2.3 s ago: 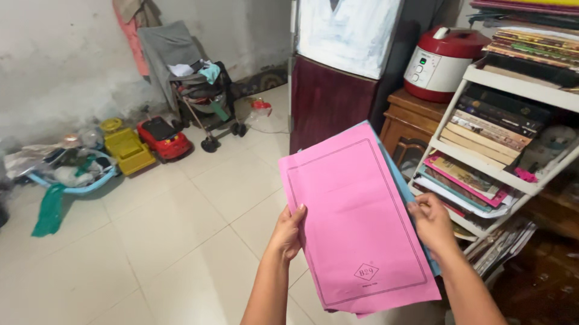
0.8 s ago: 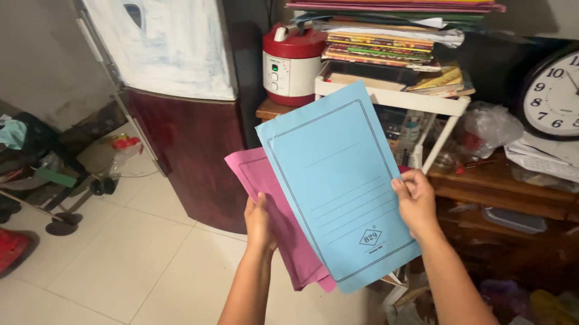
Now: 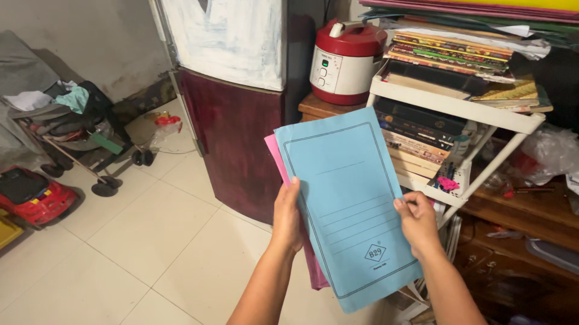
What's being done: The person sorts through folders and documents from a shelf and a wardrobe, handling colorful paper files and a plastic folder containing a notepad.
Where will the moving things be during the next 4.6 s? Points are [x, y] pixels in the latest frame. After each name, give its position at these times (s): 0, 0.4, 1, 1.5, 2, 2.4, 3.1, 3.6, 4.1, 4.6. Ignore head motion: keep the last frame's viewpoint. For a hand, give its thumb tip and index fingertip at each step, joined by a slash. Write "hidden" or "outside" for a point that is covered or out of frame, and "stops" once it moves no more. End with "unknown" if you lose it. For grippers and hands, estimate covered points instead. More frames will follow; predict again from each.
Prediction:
pink paper folder: [299, 212] [310, 257] [350, 195] [325, 178] [355, 192] [385, 200] [444, 183] [526, 175] outside outside
light blue paper folder: [347, 208] [342, 216] [309, 191] [328, 205] [348, 214] [377, 223] [438, 203] [496, 197] outside outside
left hand: [291, 179]/[303, 173] [298, 186]/[305, 181] [257, 186]/[258, 176] [232, 209]/[236, 197] [271, 214]/[273, 194] [301, 208]/[303, 193] [347, 174]/[355, 168] [406, 155]/[405, 153] [503, 39]/[507, 23] [482, 9]/outside
right hand: [397, 201]/[400, 200] [384, 206]/[386, 205] [369, 215]/[357, 214] [401, 215]/[393, 216] [425, 225]/[425, 212] [477, 231]/[466, 213] [536, 210]/[540, 191] outside outside outside

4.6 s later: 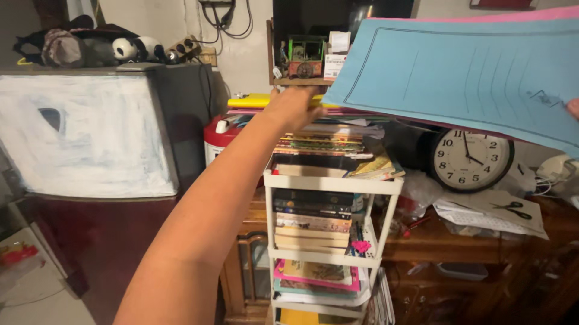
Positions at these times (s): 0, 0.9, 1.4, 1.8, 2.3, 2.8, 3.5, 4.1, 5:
pink paper folder: [489, 22] [455, 29] [375, 50] [329, 48] [296, 79] [298, 76] [291, 78] [271, 73] [271, 73]
light blue paper folder: [466, 79] [435, 68] [361, 90] [309, 85] [289, 60] [297, 58] [288, 68] [263, 63] [263, 63]
yellow and purple folder stack: [312, 102] [305, 82] [296, 39] [288, 36] [293, 41] [292, 34] [292, 61] [293, 79] [293, 79]
left hand: [322, 111]/[317, 90] [309, 91]/[312, 82] [288, 51]/[286, 48] [281, 47]/[280, 44] [286, 50]/[286, 47] [284, 39]/[282, 31] [283, 68]/[287, 61] [302, 95]/[292, 82] [295, 107]/[287, 79]
right hand: [531, 145]/[530, 135] [532, 123]/[530, 117] [467, 125]/[468, 115] [435, 115]/[431, 108] [397, 89]/[401, 89] [390, 88]/[388, 89] [371, 79]/[370, 86] [379, 64]/[371, 78] [301, 112]/[310, 69]

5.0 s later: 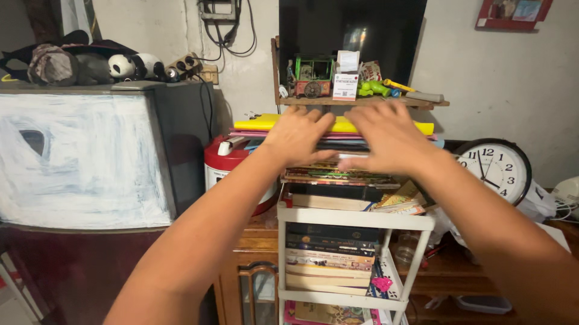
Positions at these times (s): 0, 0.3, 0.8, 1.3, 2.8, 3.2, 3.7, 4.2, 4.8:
pink paper folder: [337, 142] [332, 146] [323, 144] [322, 141] hidden hidden hidden hidden hidden
light blue paper folder: [338, 138] [334, 142] [324, 140] [324, 138] [348, 149] [348, 149] hidden hidden hidden
yellow and purple folder stack: [337, 126] [337, 129] [331, 126] [330, 125] [352, 134] [352, 134] hidden hidden hidden
left hand: [334, 153]/[324, 122] [303, 150]/[293, 123] [274, 142]/[275, 120] [284, 133]/[280, 117] [377, 201]/[368, 153] [398, 294]/[399, 248] outside outside outside
right hand: [343, 160]/[352, 111] [365, 154]/[362, 120] [369, 146]/[368, 122] [369, 142]/[372, 121] [383, 181]/[392, 140] [406, 262]/[407, 230] outside outside outside

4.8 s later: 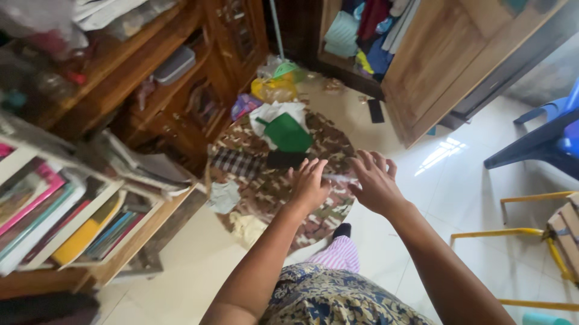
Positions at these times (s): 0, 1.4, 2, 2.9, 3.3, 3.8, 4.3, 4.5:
left hand: [327, 184]/[324, 161] [363, 81]/[352, 67] [358, 44]/[348, 32] outside outside outside outside outside
right hand: [351, 187]/[351, 159] [381, 71]/[371, 53] [374, 30]/[368, 14] outside outside outside outside outside

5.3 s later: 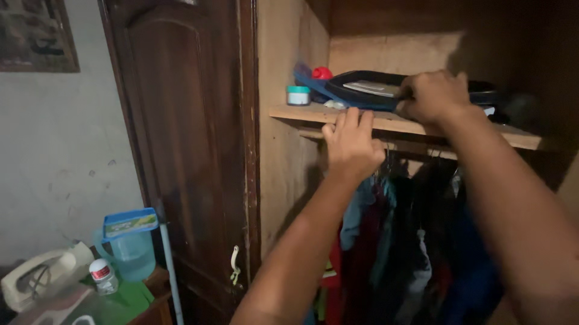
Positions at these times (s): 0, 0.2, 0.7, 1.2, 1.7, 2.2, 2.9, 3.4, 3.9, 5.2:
black zippered document case: [409, 90] [422, 77] [425, 59] [430, 39] [432, 86] [398, 86] [415, 67] [420, 86] [418, 85] hidden
translucent blue plastic folder: [375, 103] [375, 103] [375, 103] [408, 66] [414, 62] [349, 93] [369, 82] [323, 110] [216, 166] outside
red and white loose-leaf notepad: hidden hidden hidden [391, 67] [392, 62] [377, 65] [350, 70] [310, 105] [229, 166] hidden
left hand: [375, 142]/[371, 115] [375, 142]/[371, 116] [373, 142]/[371, 114] [371, 143]/[371, 119] [371, 139]/[371, 115] [351, 60]/[359, 69] [351, 83]/[334, 61] [312, 133]/[287, 115] [222, 233]/[193, 206] unknown
right hand: [402, 110]/[405, 94] [432, 77]/[438, 59] [393, 103]/[404, 81] [437, 47]/[455, 37] [457, 37]/[467, 31] [404, 83]/[412, 90] [416, 81]/[417, 57] [415, 88]/[421, 74] [375, 84]/[379, 56] unknown

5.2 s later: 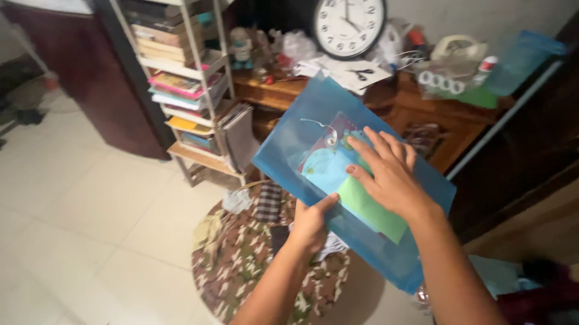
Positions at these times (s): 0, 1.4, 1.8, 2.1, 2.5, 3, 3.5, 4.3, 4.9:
translucent blue plastic folder: [353, 181] [210, 232] [214, 241] [219, 251] [228, 249] [207, 257] [188, 256] [143, 256] [109, 198]
red and white loose-leaf notepad: [344, 167] [221, 248] [209, 259] [210, 266] [219, 261] [233, 202] [216, 132] [142, 206] [112, 162]
left hand: [335, 196]/[327, 179] [194, 238]/[196, 216] [184, 244]/[186, 225] [186, 254]/[189, 236] [193, 255]/[196, 239] [186, 267]/[195, 251] [167, 255]/[174, 241] [107, 233]/[113, 217] [98, 187]/[92, 177]
right hand: [351, 170]/[352, 142] [213, 189]/[214, 175] [231, 209]/[229, 197] [248, 231]/[236, 225] [226, 249]/[230, 240] [244, 179]/[246, 166] [247, 128]/[258, 128] [171, 209]/[180, 195] [150, 149]/[150, 142]

